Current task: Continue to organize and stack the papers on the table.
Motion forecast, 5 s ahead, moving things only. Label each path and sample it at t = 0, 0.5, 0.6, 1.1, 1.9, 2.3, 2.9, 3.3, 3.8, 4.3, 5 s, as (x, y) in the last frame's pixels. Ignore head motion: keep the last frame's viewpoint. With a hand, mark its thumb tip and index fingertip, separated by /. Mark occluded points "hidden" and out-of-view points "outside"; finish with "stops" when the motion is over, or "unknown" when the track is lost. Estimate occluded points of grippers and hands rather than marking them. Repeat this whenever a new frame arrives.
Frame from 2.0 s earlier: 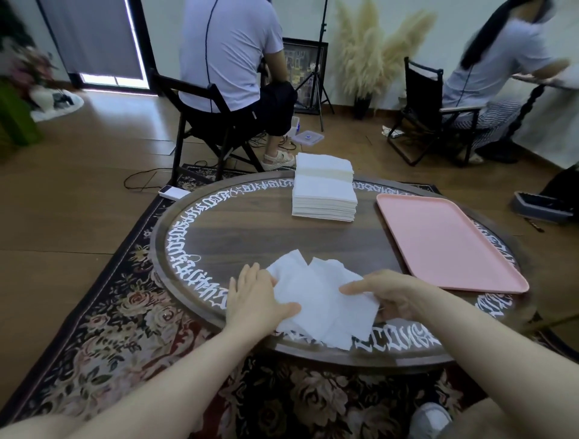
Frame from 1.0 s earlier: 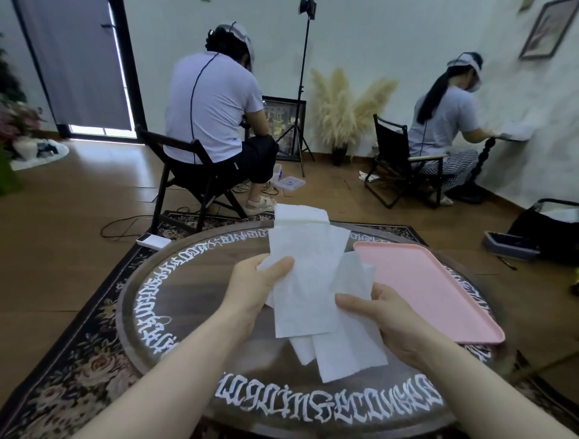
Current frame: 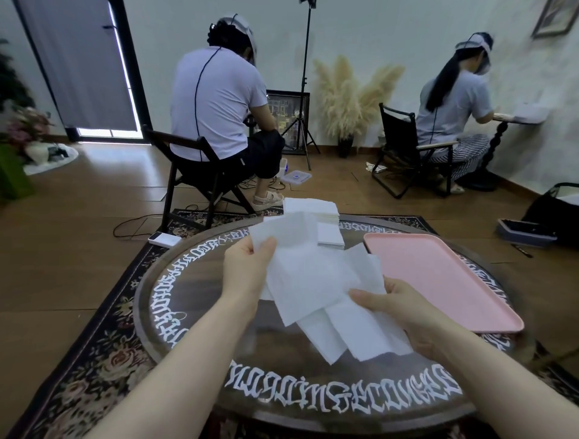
bunch of white paper napkins: (326, 288) (346, 266) (346, 263) (333, 277) (305, 259) (303, 253) (319, 272) (333, 278) (308, 270) (327, 266) (333, 279)
left hand: (271, 240)/(279, 242) (275, 278)/(288, 264) (282, 281)/(294, 266) (309, 262)/(303, 252) (275, 235)/(269, 226) (274, 236)/(272, 227) (299, 250)/(297, 241) (310, 277)/(309, 252) (301, 276)/(306, 259) (321, 268)/(315, 244) (314, 257)/(259, 210)
right hand: (346, 292)/(343, 292) (372, 256)/(361, 241) (371, 257)/(358, 241) (348, 279)/(342, 269) (352, 289)/(351, 283) (396, 249)/(392, 241) (357, 278)/(349, 279) (358, 264)/(358, 261) (329, 294)/(327, 290) (337, 283)/(325, 277) (357, 270)/(349, 265)

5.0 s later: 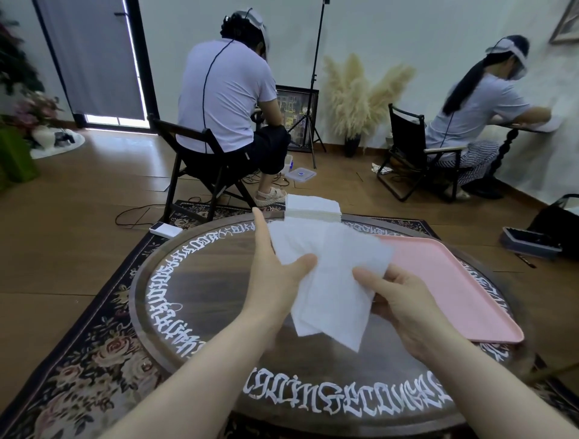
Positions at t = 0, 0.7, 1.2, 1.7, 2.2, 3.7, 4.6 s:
bunch of white paper napkins: (332, 279) (344, 272) (340, 288) (348, 283) (343, 283) (340, 286) (352, 270)
left hand: (313, 255)/(260, 205) (318, 257)/(297, 225) (328, 254)/(301, 227) (306, 239)/(329, 242) (318, 245)/(337, 243) (318, 249)/(334, 250) (339, 262)/(338, 248)
right hand: (356, 271)/(349, 265) (381, 247)/(371, 240) (360, 266)/(353, 255) (362, 255)/(358, 251) (356, 255)/(355, 255) (348, 266)/(347, 254) (378, 250)/(364, 238)

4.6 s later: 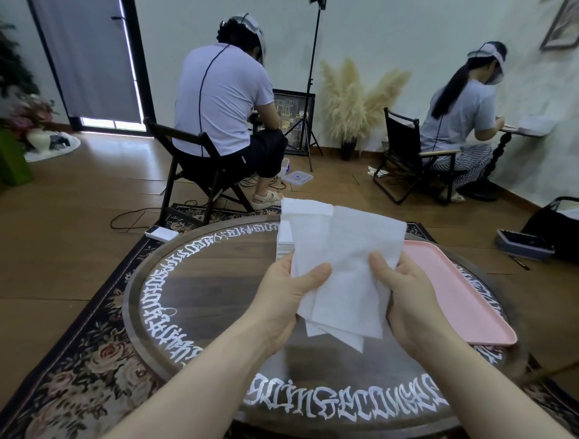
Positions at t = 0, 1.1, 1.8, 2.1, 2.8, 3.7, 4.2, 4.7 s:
bunch of white paper napkins: (346, 274) (335, 286) (346, 287) (341, 293) (344, 285) (320, 285) (338, 290) (342, 308)
left hand: (332, 266)/(332, 252) (283, 261)/(279, 204) (317, 245)/(326, 258) (323, 256)/(328, 266) (314, 250)/(326, 261) (300, 244)/(309, 250) (316, 252)/(319, 251) (329, 252)/(336, 276)
right hand: (371, 254)/(357, 242) (375, 262)/(367, 244) (378, 257)/(368, 238) (375, 258)/(365, 245) (379, 254)/(369, 244) (403, 244)/(395, 244) (375, 257)/(365, 246) (343, 268)/(339, 267)

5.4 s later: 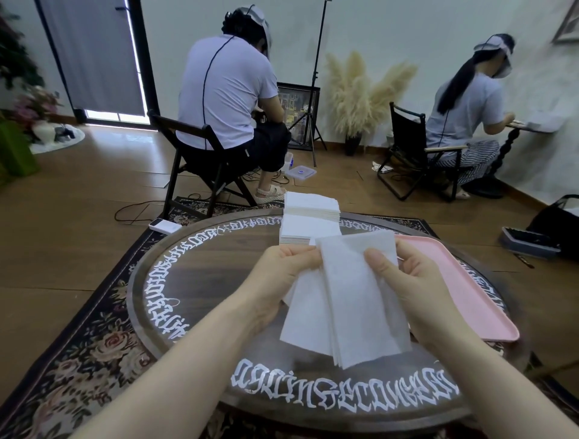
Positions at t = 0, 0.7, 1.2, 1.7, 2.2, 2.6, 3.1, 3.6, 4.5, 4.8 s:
bunch of white paper napkins: (348, 299) (350, 298) (351, 297) (346, 297) (338, 289) (353, 256) (347, 268) (350, 271) (338, 297) (352, 279)
left hand: (326, 255)/(335, 263) (337, 250)/(344, 264) (336, 263)/(344, 265) (331, 263)/(340, 265) (330, 259)/(340, 259) (302, 236)/(316, 212) (300, 240)/(279, 187) (311, 245)/(293, 206) (317, 256)/(324, 266) (307, 262)/(326, 259)
right hand: (371, 252)/(360, 244) (368, 249)/(363, 242) (368, 251)/(361, 244) (362, 253)/(367, 242) (360, 278)/(354, 255) (376, 253)/(368, 245) (359, 267)/(348, 258) (363, 264)/(353, 251) (344, 299)/(328, 285) (366, 269)/(350, 272)

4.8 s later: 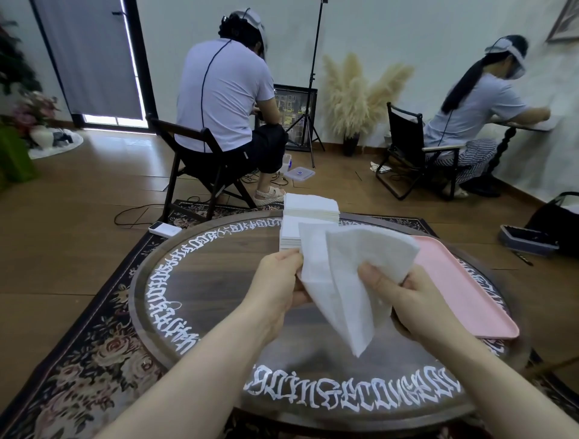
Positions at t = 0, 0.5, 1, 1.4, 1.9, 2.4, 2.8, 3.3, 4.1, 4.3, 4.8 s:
bunch of white paper napkins: (353, 279) (358, 281) (370, 279) (394, 252) (361, 273) (356, 295) (355, 298) (354, 295) (342, 294) (344, 294) (335, 274)
left hand: (307, 263)/(327, 260) (325, 275)/(343, 260) (324, 297)/(346, 277) (278, 242)/(287, 244) (330, 252)/(333, 256) (327, 264)/(332, 244) (325, 259)/(328, 242) (323, 256)/(336, 243) (328, 274)/(346, 267) (333, 263)/(337, 247) (302, 238)/(307, 255)
right hand: (367, 269)/(351, 272) (368, 258)/(359, 252) (396, 241)/(394, 237) (413, 236)/(415, 235) (370, 255)/(348, 248) (362, 278)/(355, 270) (364, 279)/(354, 274) (359, 271)/(349, 266) (355, 290)/(361, 268) (358, 289)/(349, 269) (368, 265)/(367, 248)

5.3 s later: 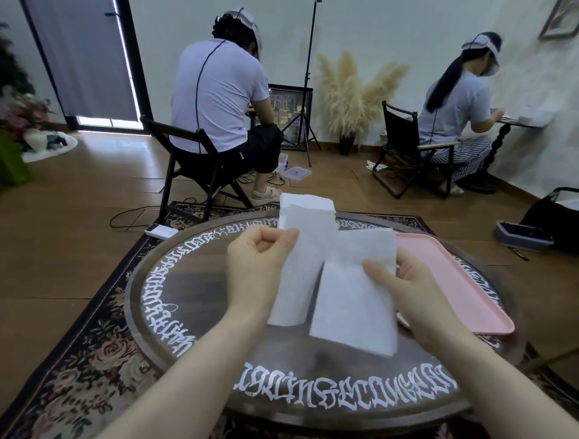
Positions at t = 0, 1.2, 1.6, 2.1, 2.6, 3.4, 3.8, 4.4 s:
bunch of white paper napkins: (339, 282) (354, 280) (358, 283) (359, 284) (347, 276) (324, 296) (321, 320) (318, 278)
left hand: (295, 229)/(291, 240) (318, 265)/(332, 254) (337, 267)/(351, 251) (340, 269)/(361, 257) (326, 261)/(340, 256) (293, 300)/(283, 302) (292, 323)/(291, 313) (284, 276)/(279, 291)
right hand: (366, 259)/(359, 249) (370, 255)/(358, 248) (366, 255)/(356, 249) (366, 255)/(357, 249) (354, 254)/(353, 252) (337, 302)/(344, 300) (343, 334)/(338, 319) (343, 288)/(347, 298)

